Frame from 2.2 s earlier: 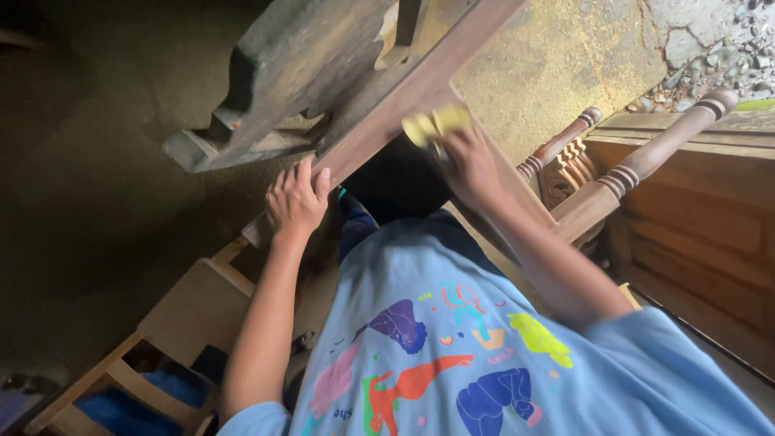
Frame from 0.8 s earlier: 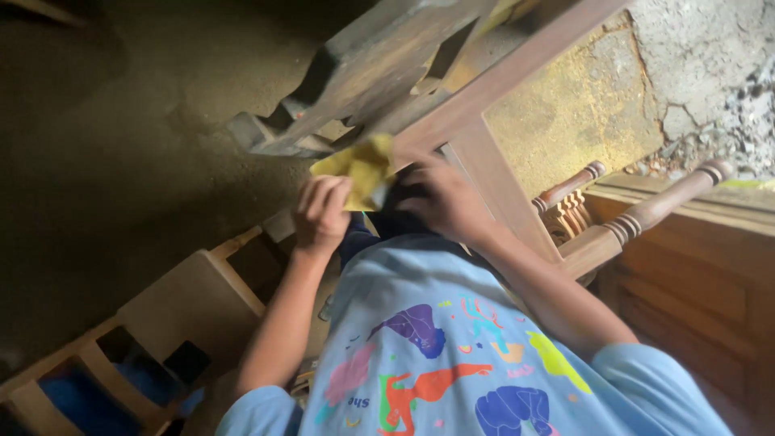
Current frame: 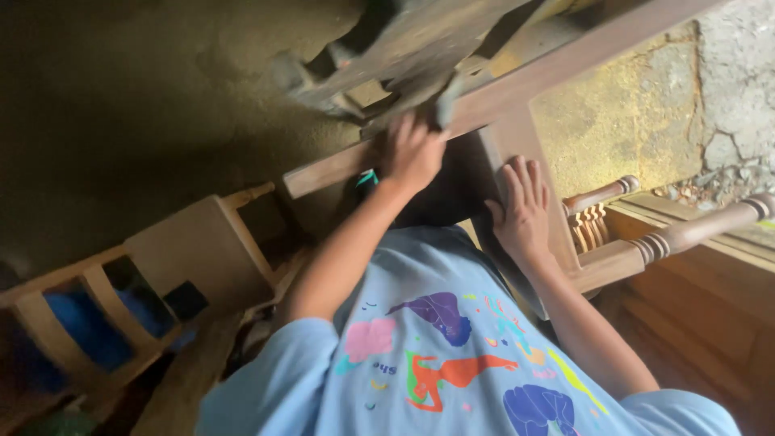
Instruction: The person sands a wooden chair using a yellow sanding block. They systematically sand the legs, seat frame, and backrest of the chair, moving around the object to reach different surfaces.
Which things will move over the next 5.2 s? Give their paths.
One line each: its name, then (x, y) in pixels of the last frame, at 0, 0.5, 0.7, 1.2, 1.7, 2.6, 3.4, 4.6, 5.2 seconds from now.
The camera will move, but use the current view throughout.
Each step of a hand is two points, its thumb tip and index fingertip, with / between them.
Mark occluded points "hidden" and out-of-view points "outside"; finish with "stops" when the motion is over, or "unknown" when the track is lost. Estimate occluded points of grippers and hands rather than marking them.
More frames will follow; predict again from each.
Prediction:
yellow sandpaper sheet: (424, 114) (413, 117) (298, 162) (290, 168) (373, 132) (414, 136) (391, 154) (315, 176) (271, 209)
left hand: (434, 140)/(425, 139) (420, 150)/(410, 149) (318, 183)/(312, 179) (295, 190)/(292, 186) (378, 167)/(372, 157) (408, 176)/(426, 152) (406, 181)/(423, 156) (360, 194)/(356, 173) (274, 235)/(273, 233)
right hand: (484, 203)/(505, 167) (481, 203)/(500, 167) (479, 203)/(499, 166) (474, 205)/(495, 168) (480, 207)/(501, 170) (483, 207)/(506, 172) (486, 209)/(508, 173) (475, 212)/(496, 175) (464, 219)/(492, 175)

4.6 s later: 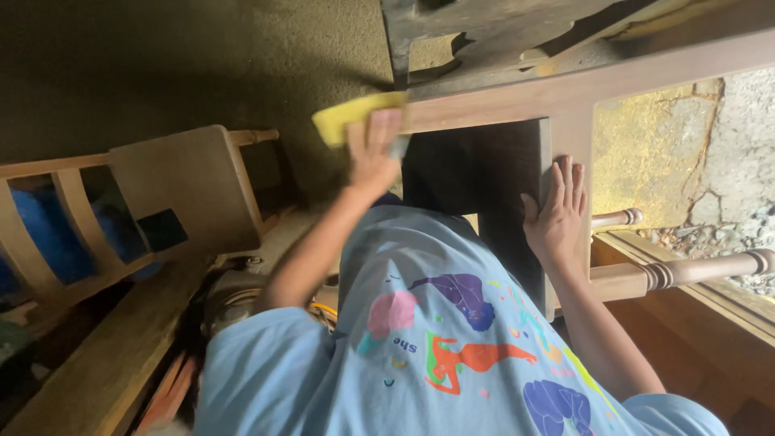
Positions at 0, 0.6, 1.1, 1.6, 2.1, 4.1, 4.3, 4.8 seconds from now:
yellow sandpaper sheet: (361, 121) (308, 143) (590, 85) (491, 79) (433, 83) (716, 62) (758, 151) (584, 291)
left hand: (402, 153)/(403, 130) (305, 171)/(302, 169) (484, 298)/(511, 268) (621, 328)/(617, 314) (405, 215)/(402, 197) (535, 88)/(521, 73) (540, 95)/(524, 84) (521, 104)/(519, 81)
right hand: (521, 197)/(556, 164) (512, 200)/(559, 160) (597, 126)/(596, 89) (480, 138)/(468, 93) (434, 118)/(400, 83) (727, 89)/(715, 100) (728, 172)/outside (562, 313)/(571, 281)

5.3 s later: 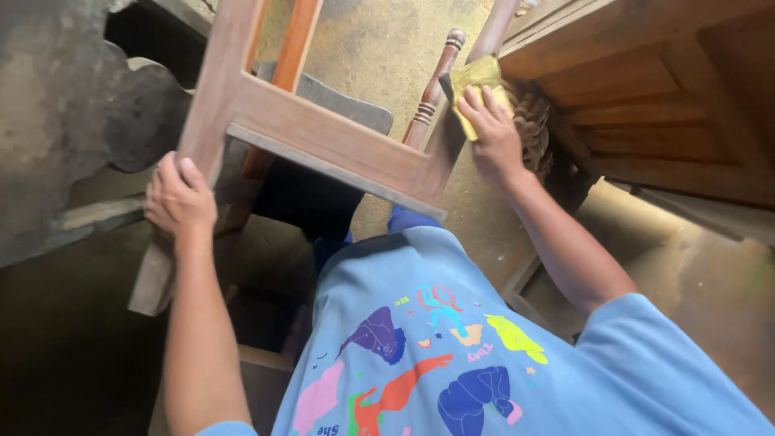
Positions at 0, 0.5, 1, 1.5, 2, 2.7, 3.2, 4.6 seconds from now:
yellow sandpaper sheet: (476, 94) (450, 112) (495, 54) (327, 113) (316, 106) (284, 78) (302, 97) (377, 148)
left hand: (185, 162)/(174, 153) (189, 149)/(180, 151) (176, 150)/(171, 155) (171, 155)/(162, 155) (170, 151)/(161, 151) (170, 139)/(163, 142) (169, 149)/(160, 148) (160, 146)/(165, 156)
right hand: (475, 126)/(457, 101) (465, 146)/(436, 140) (506, 84)/(488, 73) (339, 157)/(314, 141) (328, 124)/(312, 99) (270, 91)/(240, 66) (292, 149)/(284, 139) (361, 175)/(368, 176)

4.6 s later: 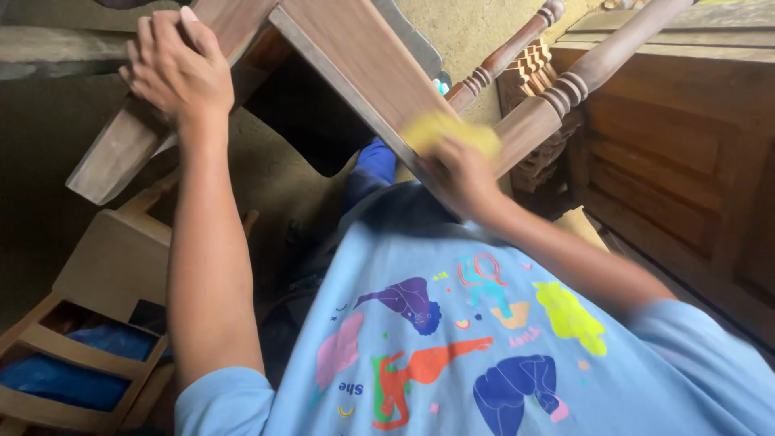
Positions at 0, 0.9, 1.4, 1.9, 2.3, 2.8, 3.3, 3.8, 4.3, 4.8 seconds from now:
yellow sandpaper sheet: (451, 139) (342, 54) (355, 48) (500, 227) (589, 259) (553, 250) (516, 246) (532, 253) (533, 179) (524, 178)
left hand: (181, 14)/(182, 27) (175, 26)/(170, 35) (189, 32)/(181, 32) (246, 52)/(216, 37) (481, 222)/(477, 183) (487, 246)/(481, 202) (468, 208)/(463, 161) (460, 204)/(455, 156) (428, 189)/(428, 167) (428, 189)/(430, 162)
right hand: (419, 162)/(425, 165) (269, 69)/(231, 2) (282, 55)/(272, 29) (453, 233)/(459, 203) (617, 235)/(611, 226) (561, 238)/(563, 232) (505, 267)/(508, 251) (511, 257)/(524, 245) (501, 198)/(502, 168) (519, 192)/(506, 172)

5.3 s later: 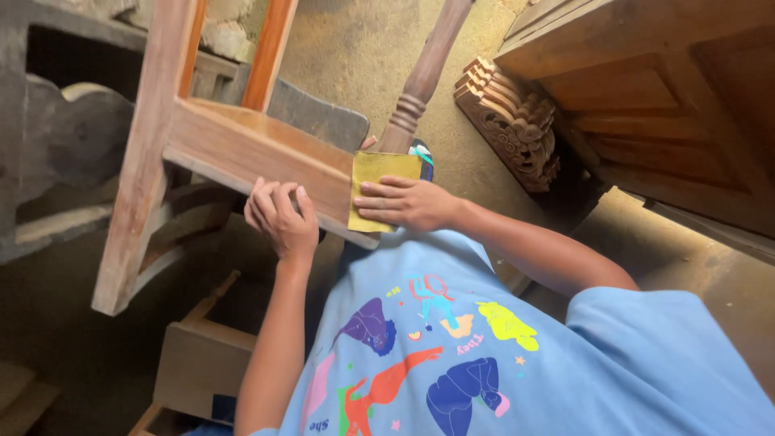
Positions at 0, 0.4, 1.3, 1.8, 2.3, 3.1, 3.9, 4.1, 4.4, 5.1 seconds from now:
yellow sandpaper sheet: (383, 190) (427, 108) (473, 72) (423, 55) outside outside (418, 88) outside (436, 57) (369, 42)
left hand: (300, 192)/(295, 190) (320, 183)/(305, 180) (316, 174)/(306, 172) (310, 178)/(303, 174) (311, 162)/(306, 160) (309, 173)/(309, 171) (300, 193)/(301, 185) (294, 204)/(289, 189) (289, 212)/(282, 195) (313, 222)/(282, 224)
right hand: (393, 195)/(369, 184) (433, 115)/(412, 105) (476, 71)/(470, 61) (423, 88)/(405, 72) (467, 7)/outside (453, 29)/(438, 21) (416, 127)/(400, 125) (453, 42)/(437, 39) (433, 81)/(415, 84) (376, 71)/(346, 60)

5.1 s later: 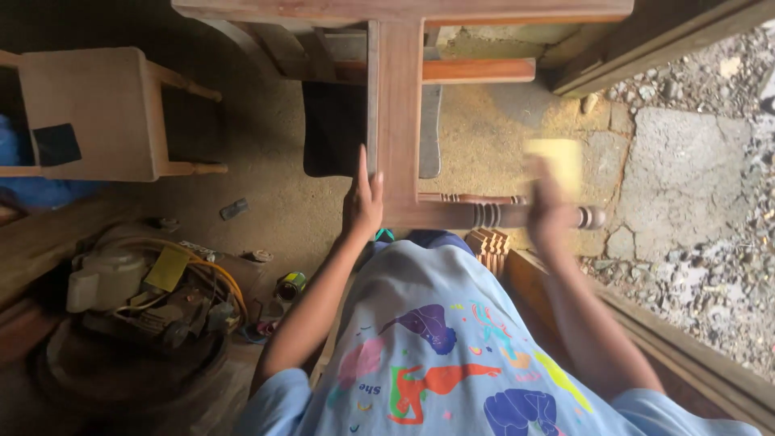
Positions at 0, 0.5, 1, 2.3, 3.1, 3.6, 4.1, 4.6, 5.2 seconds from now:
yellow sandpaper sheet: (552, 170) (406, 170) (405, 136) (376, 105) (409, 138) (406, 80) (402, 60) (365, 73) (376, 34)
left hand: (378, 174)/(362, 147) (360, 185)/(360, 185) (360, 190)/(363, 189) (352, 190)/(341, 182) (349, 197)/(349, 192) (352, 194)/(353, 195) (352, 245)/(353, 244) (349, 241)/(350, 234) (355, 243)/(357, 240)
right hand: (533, 182)/(531, 156) (412, 190)/(379, 168) (401, 167)/(384, 145) (370, 132)/(354, 91) (389, 161)/(374, 121) (388, 111)/(370, 69) (380, 92)/(371, 48) (369, 127)/(339, 84) (368, 70)/(347, 46)

